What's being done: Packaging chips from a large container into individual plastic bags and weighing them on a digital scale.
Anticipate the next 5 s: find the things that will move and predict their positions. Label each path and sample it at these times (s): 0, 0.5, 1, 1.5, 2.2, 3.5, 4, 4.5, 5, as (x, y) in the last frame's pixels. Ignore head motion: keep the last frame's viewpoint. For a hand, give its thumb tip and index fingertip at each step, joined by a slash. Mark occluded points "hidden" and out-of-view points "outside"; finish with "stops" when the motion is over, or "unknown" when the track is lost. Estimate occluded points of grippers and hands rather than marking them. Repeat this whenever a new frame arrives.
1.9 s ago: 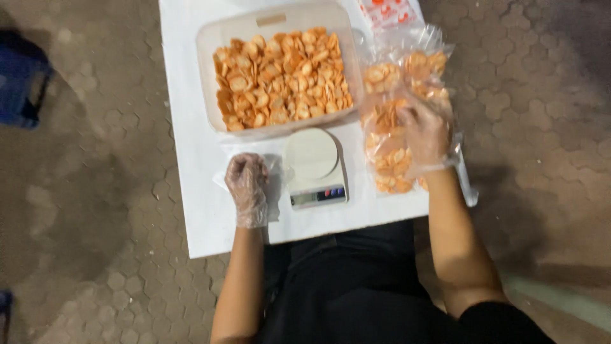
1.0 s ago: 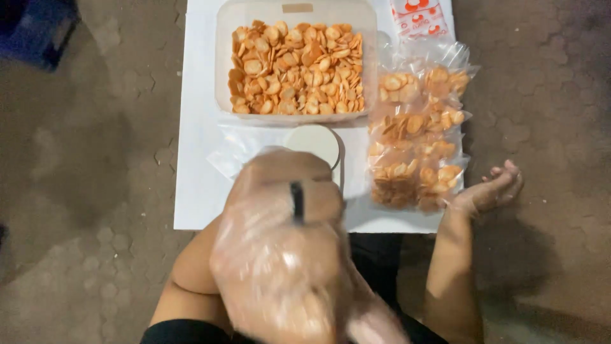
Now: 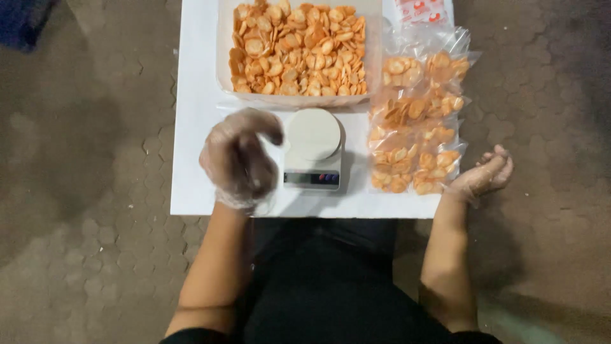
clear plastic bag: (247, 130) (247, 130) (246, 136) (235, 139) (229, 138) (319, 52) (334, 64) (319, 108) (316, 119)
left hand: (240, 155)/(245, 129) (214, 136)/(211, 140) (237, 130)/(230, 133) (209, 128)/(205, 129) (217, 133)/(215, 131) (223, 120)/(231, 124) (331, 70)/(322, 33) (323, 82)/(319, 78) (319, 84)/(314, 77)
right hand: (497, 154)/(495, 146) (496, 154)/(494, 148) (493, 157)/(492, 148) (499, 158)/(496, 149) (243, 135)/(225, 112) (348, 54)/(348, 50) (351, 65)/(358, 54) (323, 75)/(325, 89) (333, 73)/(335, 89)

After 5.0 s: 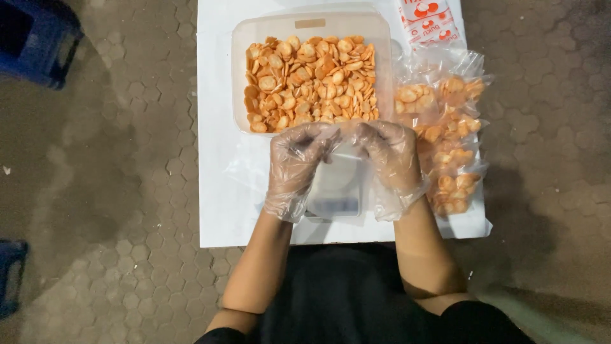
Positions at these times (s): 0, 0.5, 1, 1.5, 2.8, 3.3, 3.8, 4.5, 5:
clear plastic bag: (337, 172) (352, 162) (344, 162) (333, 163) (355, 145) (283, 96) (290, 111) (349, 113) (355, 135)
left hand: (338, 134)/(332, 126) (346, 134)/(342, 135) (333, 137)/(329, 140) (306, 123)/(310, 148) (334, 164)/(332, 168) (299, 126)/(310, 113) (315, 138)/(318, 123) (335, 146)/(306, 115) (344, 145)/(338, 142)
right hand: (351, 123)/(353, 136) (345, 138)/(343, 128) (358, 129)/(358, 126) (342, 143)/(339, 140) (404, 102)/(397, 98) (317, 143)/(314, 117) (347, 128)/(341, 127) (347, 129)/(361, 124) (340, 132)/(350, 139)

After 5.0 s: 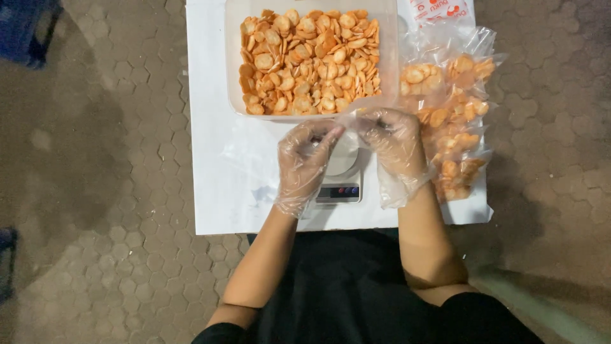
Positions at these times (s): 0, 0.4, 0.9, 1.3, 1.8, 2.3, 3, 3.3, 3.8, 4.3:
clear plastic bag: (361, 117) (341, 100) (344, 109) (292, 117) (282, 111) (298, 115) (272, 110) (276, 108) (288, 118) (286, 117)
left hand: (349, 128)/(342, 124) (353, 138)/(346, 141) (336, 151)/(345, 135) (272, 106)/(278, 91) (244, 102)/(258, 89) (256, 106)/(273, 91) (241, 105)/(257, 88) (271, 112)/(287, 91) (253, 119)/(264, 79) (258, 127)/(266, 85)
right hand: (344, 113)/(355, 121) (350, 121)/(370, 97) (358, 115)/(370, 107) (326, 135)/(324, 135) (340, 147)/(333, 121) (347, 132)/(345, 98) (332, 148)/(329, 116) (317, 161)/(307, 128) (327, 145)/(329, 130) (328, 163)/(329, 113)

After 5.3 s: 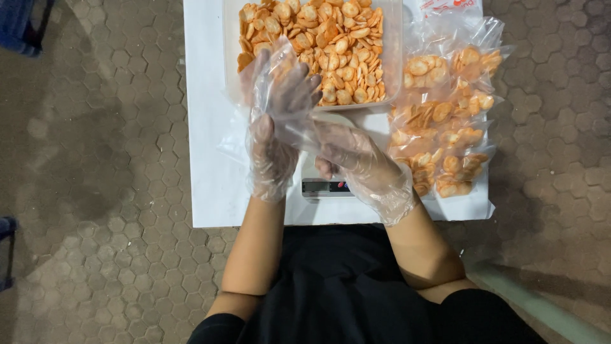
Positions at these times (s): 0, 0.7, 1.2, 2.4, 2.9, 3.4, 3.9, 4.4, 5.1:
clear plastic bag: (284, 96) (285, 81) (280, 88) (270, 44) (273, 39) (273, 35) (274, 32) (278, 35) (276, 37)
small handful of orange chips: hidden hidden hidden (335, 48) (326, 35) (325, 2) (304, 29) (301, 30) (296, 33)
left hand: (257, 108)/(271, 65) (248, 72)/(263, 42) (247, 83)/(266, 56) (236, 30)/(260, 15) (234, 37)/(264, 14) (233, 36)/(263, 13) (236, 34)/(257, 12) (239, 34)/(258, 14) (241, 38)/(255, 16)
right hand: (323, 144)/(303, 128) (324, 135)/(321, 96) (334, 121)/(330, 107) (337, 52)/(333, 42) (325, 41)/(320, 34) (320, 0)/outside (308, 28)/(318, 23) (308, 21)/(321, 21) (328, 13)/(322, 2)

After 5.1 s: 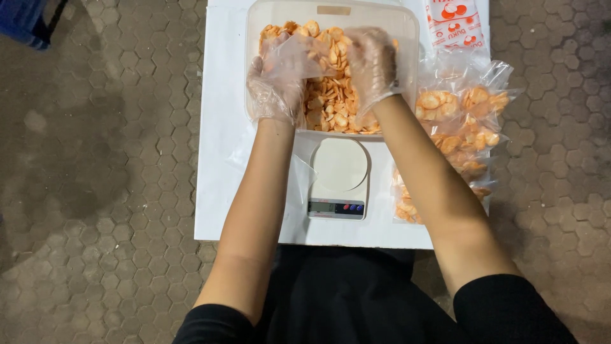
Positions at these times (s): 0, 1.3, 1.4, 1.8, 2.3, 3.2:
small handful of orange chips: (313, 57) (313, 56) (313, 56) (313, 57) (312, 53) (277, 62)
small handful of orange chips: hidden hidden hidden (345, 58) (347, 26) (319, 47)
right hand: (348, 43)/(343, 32) (352, 77)/(324, 49) (351, 75)/(330, 55) (352, 61)/(342, 60) (350, 28)/(357, 20) (365, 24)/(362, 19)

